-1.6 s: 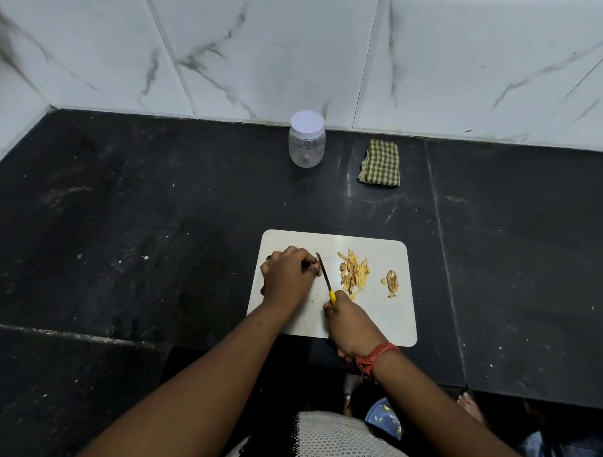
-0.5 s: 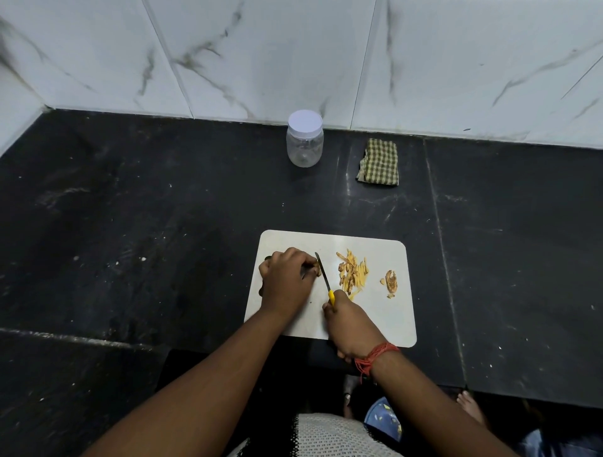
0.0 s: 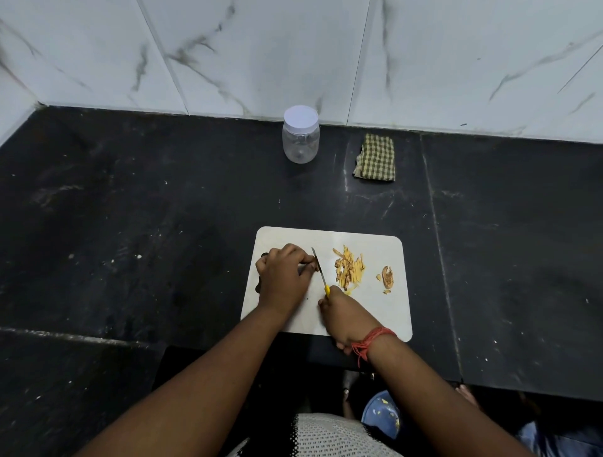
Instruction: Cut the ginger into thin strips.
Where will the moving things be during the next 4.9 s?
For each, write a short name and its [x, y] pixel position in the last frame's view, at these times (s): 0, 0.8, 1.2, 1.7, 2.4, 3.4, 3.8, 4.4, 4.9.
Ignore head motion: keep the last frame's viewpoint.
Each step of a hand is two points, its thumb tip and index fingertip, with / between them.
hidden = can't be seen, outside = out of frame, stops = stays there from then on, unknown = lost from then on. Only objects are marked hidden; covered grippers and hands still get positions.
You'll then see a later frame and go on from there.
yellow-handled knife: [324, 280] [326, 283] [331, 295] [342, 305] [338, 293] [334, 286] [333, 290] [324, 297] [325, 297]
piece of ginger: [315, 265] [314, 266] [314, 267] [313, 267] [310, 264] [301, 273] [309, 273] stops
left hand: [310, 263]/[311, 264] [308, 262]/[309, 264] [308, 262]/[310, 266] [309, 263]/[311, 264] [310, 265]/[311, 261] [291, 277]/[299, 264] [309, 277]/[305, 269] stops
right hand: [326, 299]/[327, 299] [332, 316]/[333, 315] [334, 321]/[338, 325] [335, 321]/[340, 334] [331, 308]/[336, 318] [328, 298]/[332, 311] [327, 303]/[332, 315] [320, 311]/[327, 322] [320, 312]/[327, 322]

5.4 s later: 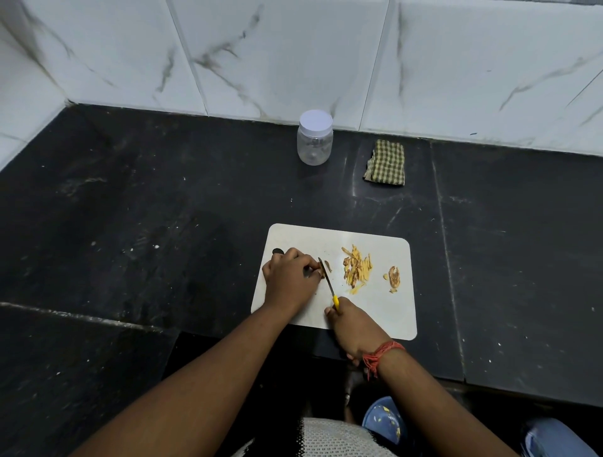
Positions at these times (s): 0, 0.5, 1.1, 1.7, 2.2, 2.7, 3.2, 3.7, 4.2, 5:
yellow-handled knife: [332, 290] [332, 289] [328, 279] [327, 275] [327, 276] [327, 275] [330, 280] [330, 281] [329, 281] [332, 285]
right hand: [327, 305]/[332, 315] [326, 304]/[334, 314] [340, 305]/[338, 299] [337, 303]/[338, 292] [341, 302]/[340, 291] [343, 304]/[342, 293] [344, 308]/[341, 297] [342, 309]/[339, 300] [341, 308]/[339, 299] [344, 313]/[342, 305]

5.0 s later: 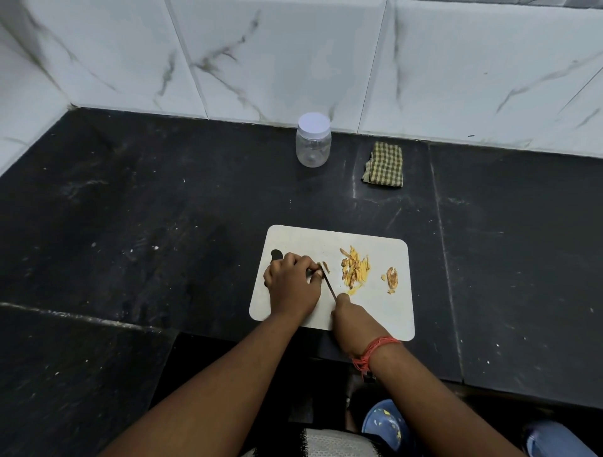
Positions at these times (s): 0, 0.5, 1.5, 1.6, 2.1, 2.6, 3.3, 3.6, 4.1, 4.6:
yellow-handled knife: [330, 285] [330, 287] [340, 303] [338, 306] [347, 293] [344, 292] [345, 298] [342, 298] [338, 295] [334, 290]
left hand: [316, 270]/[314, 268] [316, 269]/[314, 268] [308, 265]/[311, 267] [303, 263]/[310, 262] [315, 271]/[315, 264] [329, 277]/[320, 268] [319, 270]/[318, 268] stops
right hand: [342, 314]/[341, 306] [347, 317]/[342, 305] [350, 326]/[345, 324] [338, 321]/[341, 328] [341, 303]/[346, 318] [340, 304]/[345, 314] [345, 313]/[350, 318] [343, 314]/[349, 317] [343, 313]/[346, 314] [348, 317]/[344, 311]

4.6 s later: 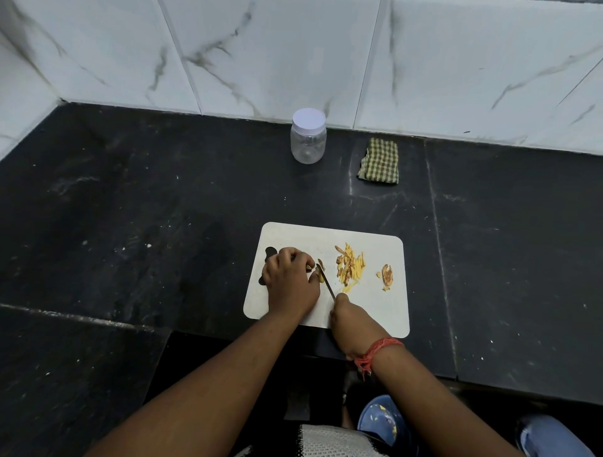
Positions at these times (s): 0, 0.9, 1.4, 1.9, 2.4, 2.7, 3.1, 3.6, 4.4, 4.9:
yellow-handled knife: [329, 287] [333, 299] [340, 308] [344, 304] [339, 305] [338, 304] stops
piece of ginger: [318, 273] [317, 272] [316, 272] [309, 265] [320, 276] stops
left hand: [314, 272]/[311, 265] [313, 270]/[312, 264] [310, 268]/[312, 264] [305, 265]/[307, 261] [316, 277]/[318, 271] [312, 276]/[318, 270] [313, 271]/[318, 268] [315, 272]/[318, 270] [319, 268]/[320, 266] [317, 268]/[323, 268]
right hand: [343, 315]/[338, 309] [351, 332]/[343, 323] [353, 338]/[349, 336] [341, 318]/[344, 325] [343, 323]/[345, 326] [345, 326]/[344, 327] [342, 324]/[342, 326] [342, 326]/[340, 326] [347, 332]/[340, 320] [347, 330]/[340, 323]

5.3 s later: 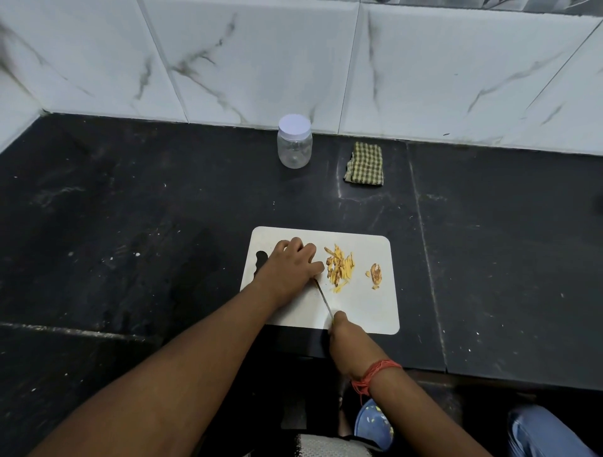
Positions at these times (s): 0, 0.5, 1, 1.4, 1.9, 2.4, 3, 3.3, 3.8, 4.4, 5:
yellow-handled knife: [326, 302] [333, 315] [347, 304] [350, 296] [352, 287] [344, 286] [328, 294] [327, 293] [324, 291] [328, 299] [329, 293]
left hand: [305, 269]/[315, 264] [301, 274]/[309, 272] [314, 286]/[305, 278] [320, 287]/[319, 282] [310, 273]/[307, 262] [307, 269]/[308, 262] [310, 272]/[304, 261] [310, 271]/[303, 241] [311, 270]/[315, 236] [311, 269]/[314, 238] [307, 268]/[306, 235]
right hand: [340, 333]/[333, 325] [342, 343]/[339, 341] [340, 316]/[347, 331] [344, 310]/[350, 324] [346, 298]/[351, 311] [338, 297]/[343, 307] [332, 311]/[335, 312] [332, 310]/[332, 310] [338, 318]/[333, 304] [344, 332]/[338, 322] [334, 310]/[335, 313]

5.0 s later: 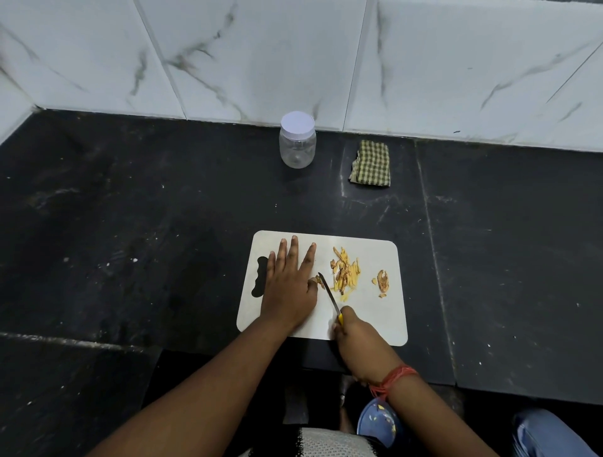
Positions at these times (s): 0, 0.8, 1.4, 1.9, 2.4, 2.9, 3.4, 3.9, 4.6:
yellow-handled knife: [334, 303] [327, 299] [330, 306] [335, 321] [347, 303] [360, 301] [364, 300] [364, 297] [346, 297]
piece of ginger: [318, 281] [316, 281] [318, 281] [312, 278] [303, 270] [303, 270] [303, 270] [303, 270] [314, 271]
left hand: [310, 274]/[310, 240] [311, 277]/[313, 240] [314, 277]/[314, 243] [306, 274]/[310, 245] [314, 288]/[311, 282] [324, 278]/[323, 278] [314, 276]/[314, 276] [294, 274]/[295, 263] [310, 276]/[309, 267]
right hand: [339, 322]/[340, 324] [343, 333]/[336, 317] [344, 338]/[339, 329] [328, 335]/[328, 344] [340, 317]/[342, 332] [351, 312]/[356, 330] [355, 310]/[359, 330] [355, 306]/[359, 326] [337, 306]/[342, 323]

